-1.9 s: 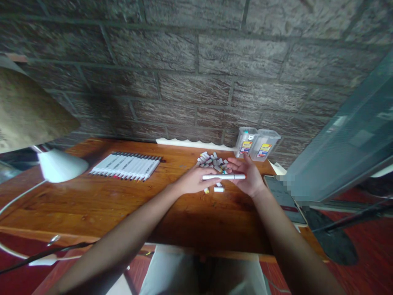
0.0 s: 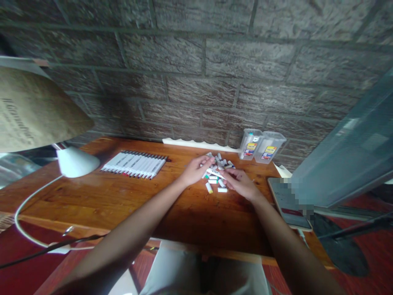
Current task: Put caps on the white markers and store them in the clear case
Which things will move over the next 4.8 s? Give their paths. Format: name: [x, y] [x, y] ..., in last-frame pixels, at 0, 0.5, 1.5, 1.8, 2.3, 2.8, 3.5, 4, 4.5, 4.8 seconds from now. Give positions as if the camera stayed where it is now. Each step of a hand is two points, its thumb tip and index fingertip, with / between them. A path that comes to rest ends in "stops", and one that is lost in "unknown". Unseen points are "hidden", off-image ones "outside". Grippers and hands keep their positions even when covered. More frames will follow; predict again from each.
white marker with orange ends: [216, 173] [221, 168] [246, 170] [253, 172] [251, 171] [239, 164] [226, 156] stops
white cap with orange end: hidden hidden [237, 180] [240, 182] [235, 180] [225, 170] [213, 155] stops
left hand: [215, 159]/[215, 164] [214, 157]/[216, 161] [213, 155]/[216, 164] [214, 157]/[217, 165] [222, 169]/[223, 173] [224, 175]/[225, 175] [215, 158]/[215, 154] [214, 157]/[214, 153] [212, 156]/[212, 152] [211, 155]/[211, 151]
right hand: [221, 171]/[222, 180] [223, 169]/[222, 178] [264, 150]/[253, 172] [279, 151]/[262, 172] [277, 153]/[262, 172] [261, 150]/[251, 160] [245, 156]/[245, 156] stops

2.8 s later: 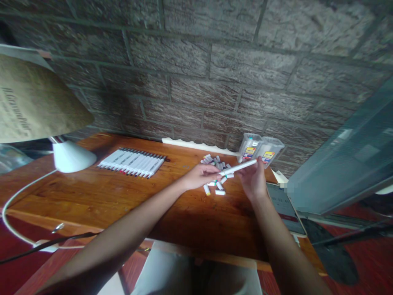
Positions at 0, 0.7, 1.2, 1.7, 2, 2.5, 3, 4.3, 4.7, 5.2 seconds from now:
white marker with orange ends: [238, 168] [226, 159] [225, 161] [225, 159] [225, 159] [219, 172] [243, 150] [251, 149] hidden hidden
white cap with orange end: [223, 173] [212, 157] [212, 159] [211, 157] [211, 156] [210, 159] [254, 137] hidden hidden hidden
left hand: [223, 178]/[223, 178] [215, 161]/[214, 157] [214, 160]/[213, 156] [212, 159]/[212, 155] [211, 158]/[211, 154] [210, 155]/[211, 153] [207, 153]/[209, 156] [208, 155]/[209, 160] [208, 157]/[210, 162] [185, 165]/[183, 159]
right hand: [260, 156]/[250, 164] [244, 160]/[244, 161] [244, 162]/[243, 159] [244, 162]/[243, 160] [244, 162]/[243, 159] [222, 173]/[219, 177] [239, 153]/[242, 149] [252, 137]/[252, 143] [255, 134]/[256, 135] [235, 164]/[234, 164]

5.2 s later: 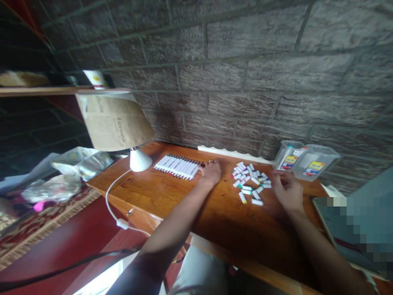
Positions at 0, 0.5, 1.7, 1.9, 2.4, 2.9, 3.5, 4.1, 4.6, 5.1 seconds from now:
white marker with gray tips: [195, 171] [201, 170] [245, 168] [244, 167] [238, 165] [238, 163] [237, 161] [251, 178] [253, 182] [251, 170]
left hand: [221, 170]/[218, 164] [225, 170]/[220, 166] [244, 165]/[246, 160] [242, 163]/[245, 158] [237, 160]/[240, 153] [237, 159]/[239, 155] [236, 157]/[237, 154] [253, 175]/[255, 170] [254, 178]/[256, 173] [253, 172]/[253, 167]
right hand: [274, 172]/[272, 172] [277, 170]/[275, 171] [253, 186]/[251, 183] [252, 189]/[249, 186] [266, 178]/[265, 178] [256, 176]/[250, 174] [254, 192]/[251, 190] [266, 173]/[263, 170] [267, 171]/[263, 172] [251, 184]/[261, 185]

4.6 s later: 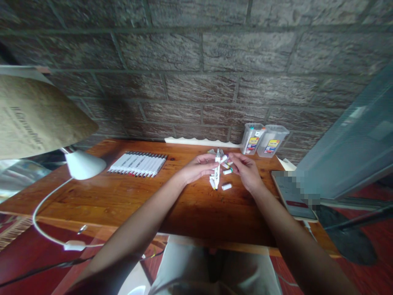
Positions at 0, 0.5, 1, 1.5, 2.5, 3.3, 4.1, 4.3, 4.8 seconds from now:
white marker with gray tips: [217, 170] [216, 158] [227, 158] [242, 150] [240, 165] [247, 164] [253, 157] [245, 162] [248, 160]
white marker cap: [224, 158] [223, 160] [211, 153] [211, 154] [211, 159] [210, 156] [210, 155] [210, 155] [209, 159]
left hand: [219, 166]/[222, 160] [218, 160]/[219, 155] [212, 153]/[210, 153] [212, 153]/[211, 151] [215, 153]/[214, 159] [213, 151]/[211, 156] [212, 151]/[211, 154] [212, 151]/[213, 155] [213, 151]/[212, 164]
right hand: [230, 157]/[228, 158] [217, 172]/[226, 171] [229, 161]/[233, 158] [239, 153]/[235, 152] [223, 163]/[221, 160] [229, 159]/[227, 156] [241, 152]/[239, 151] [230, 158]/[228, 155] [231, 157]/[229, 153]

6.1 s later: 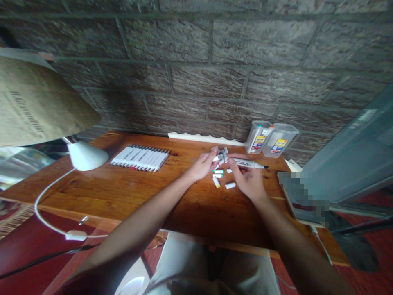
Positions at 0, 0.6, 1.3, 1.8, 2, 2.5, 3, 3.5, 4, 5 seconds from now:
white marker with gray tips: [249, 164] [258, 154] [249, 164] [262, 153] [254, 152] [240, 159] [242, 162] [253, 153] [253, 163] [262, 157]
white marker cap: [216, 158] [216, 158] [217, 160] [217, 159] [214, 155] [217, 153] [221, 152] [223, 160] stops
left hand: [219, 149]/[213, 168] [217, 148]/[211, 167] [220, 150]/[215, 169] [217, 148]/[212, 167] [214, 148]/[211, 163] [216, 149]/[215, 159] [225, 156]/[221, 155] [229, 166]/[226, 160] stops
right hand: [229, 162]/[225, 158] [243, 153]/[243, 162] [230, 163]/[227, 159] [246, 152]/[247, 163] [239, 156]/[237, 156] [231, 163]/[242, 149] [242, 153]/[240, 153] [246, 152]/[246, 155] [235, 159]/[235, 158] [249, 152]/[247, 150]

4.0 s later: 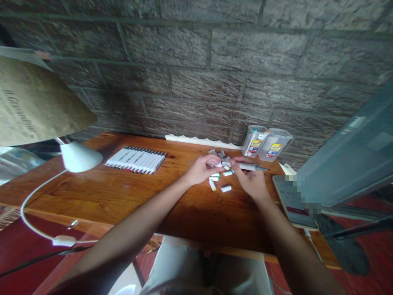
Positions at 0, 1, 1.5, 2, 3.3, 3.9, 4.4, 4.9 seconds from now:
white marker with gray tips: [249, 166] [257, 161] [253, 166] [253, 157] [241, 161] [239, 163] [242, 163] [235, 167]
white marker cap: [219, 165] [220, 163] [219, 163] [214, 160] [206, 162] [207, 163] [208, 164] [217, 158]
left hand: [225, 171]/[222, 164] [225, 170]/[224, 164] [225, 171]/[222, 164] [220, 165]/[217, 161] [214, 162]/[214, 164] [215, 163]/[215, 164] [218, 163]/[216, 165] [223, 163]/[221, 166]
right hand: [231, 163]/[231, 161] [245, 155]/[243, 154] [237, 159]/[235, 159] [244, 154]/[242, 153] [236, 162]/[237, 157] [234, 162]/[236, 158] [234, 161]/[238, 156] [222, 167]/[227, 157]

